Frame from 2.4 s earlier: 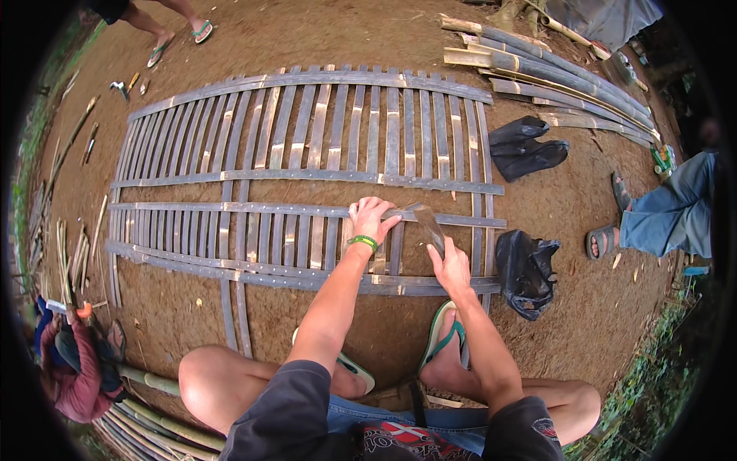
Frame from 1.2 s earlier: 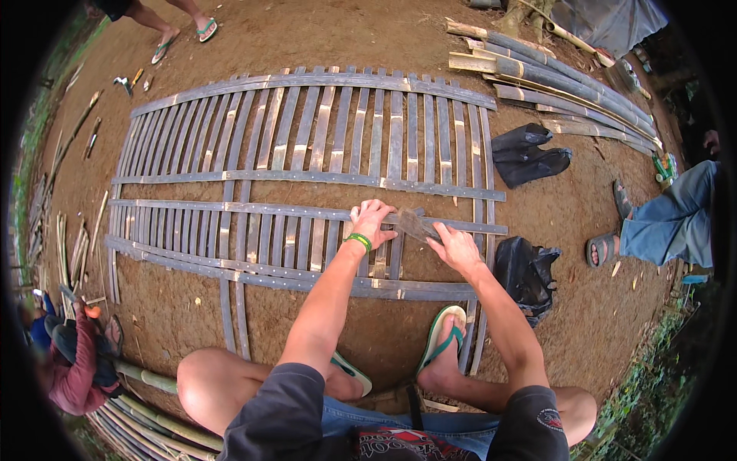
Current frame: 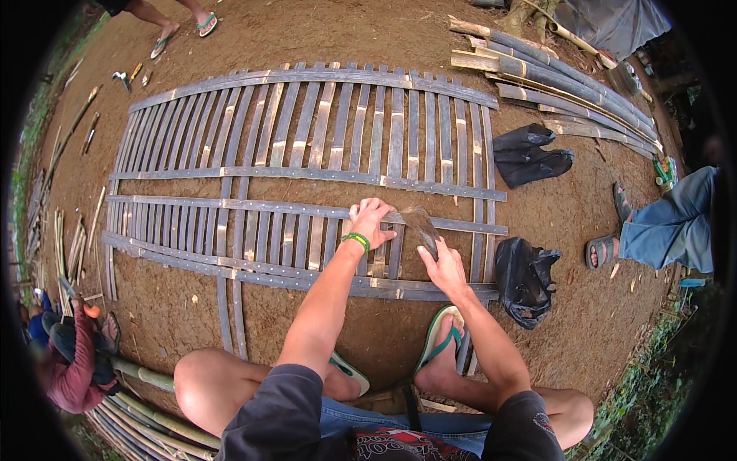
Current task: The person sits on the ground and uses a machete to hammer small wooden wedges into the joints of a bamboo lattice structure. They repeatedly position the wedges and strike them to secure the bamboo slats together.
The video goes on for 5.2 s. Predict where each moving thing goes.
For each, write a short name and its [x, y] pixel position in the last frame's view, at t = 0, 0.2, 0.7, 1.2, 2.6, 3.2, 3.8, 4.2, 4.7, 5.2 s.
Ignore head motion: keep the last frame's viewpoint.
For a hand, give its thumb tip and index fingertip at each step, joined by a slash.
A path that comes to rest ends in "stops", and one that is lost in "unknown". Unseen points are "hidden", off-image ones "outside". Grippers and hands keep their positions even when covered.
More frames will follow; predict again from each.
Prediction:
machete: [425, 234] [428, 235] [424, 235] [418, 244] [420, 234] [415, 243] [433, 223] [536, 253] [527, 333] [520, 344]
left hand: [394, 239]/[394, 211] [396, 244]/[395, 209] [394, 246]/[394, 213] [395, 246]/[396, 213] [397, 242]/[394, 199] [396, 244]/[391, 208] [394, 242]/[385, 198] [405, 251]/[383, 203] [388, 255]/[373, 202] [392, 259]/[376, 203]
right hand: [421, 249]/[429, 238] [422, 250]/[431, 242] [415, 246]/[428, 243] [412, 259]/[425, 251] [412, 244]/[425, 242] [416, 261]/[428, 255] [414, 236]/[426, 238] [529, 268]/[540, 262] [514, 340]/[521, 342] [517, 285]/[516, 281]

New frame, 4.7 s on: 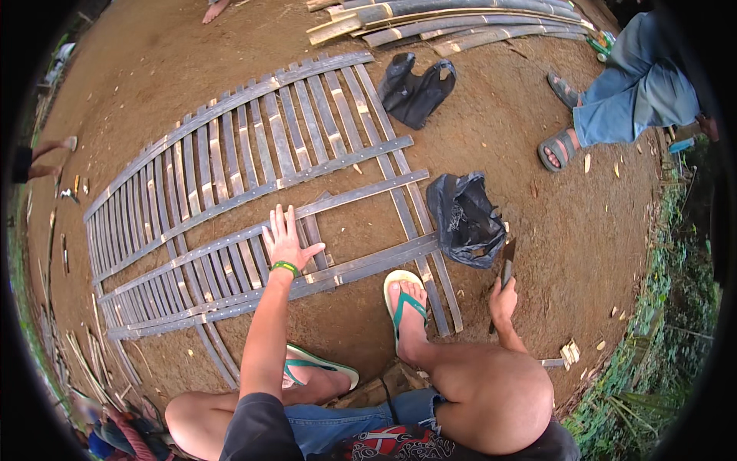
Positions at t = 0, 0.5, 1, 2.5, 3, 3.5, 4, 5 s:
machete: [507, 267] [479, 290] stops
left hand: [324, 247]/[287, 205] [329, 249]/[291, 205] [340, 285]/[310, 260] [336, 287]/[317, 275] [336, 275]/[328, 267] [332, 273]/[324, 265] [270, 396]/[205, 370] [337, 271]/[331, 264]
right hand: [499, 279]/[509, 278] [472, 223]/[469, 220] [487, 206]/[486, 201] [336, 269]/[331, 263] [336, 268]/[331, 262] [336, 269]/[330, 261] [334, 266]/[329, 259] [340, 266]/[335, 256]

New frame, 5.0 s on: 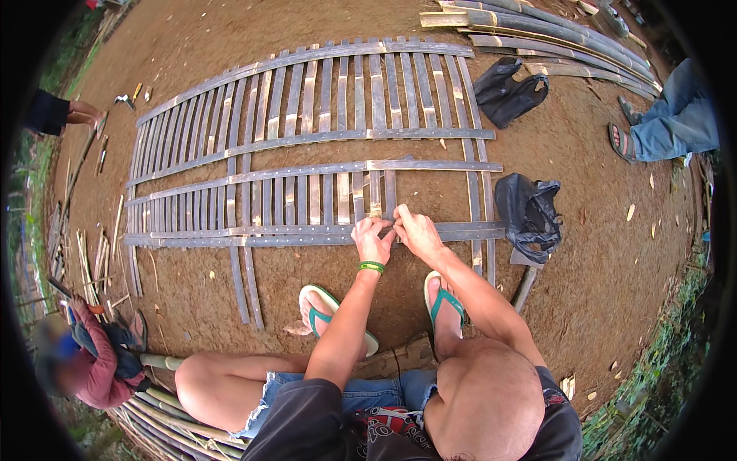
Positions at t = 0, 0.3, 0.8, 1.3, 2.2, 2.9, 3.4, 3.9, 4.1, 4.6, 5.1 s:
machete: [527, 278] [527, 278] [527, 278] [527, 278] [406, 239] [409, 236] [417, 237] [403, 240] [411, 230] [428, 203] [408, 244]
left hand: [394, 232]/[390, 224] [391, 232]/[388, 225] [390, 231]/[387, 228] [392, 230]/[390, 228] [392, 233]/[390, 228] [394, 229]/[391, 226] [394, 240]/[385, 221] [388, 249]/[370, 221] [387, 250]/[367, 223] [362, 231]/[345, 207] unknown
right hand: [400, 226]/[399, 215] [397, 229]/[395, 216] [473, 239]/[476, 236] [517, 290]/[538, 280] [415, 256]/[421, 241] [414, 249]/[423, 235] [420, 253]/[426, 246] [409, 254]/[416, 241] [411, 244]/[416, 229] [442, 219]/[465, 219] [404, 252]/[414, 250]

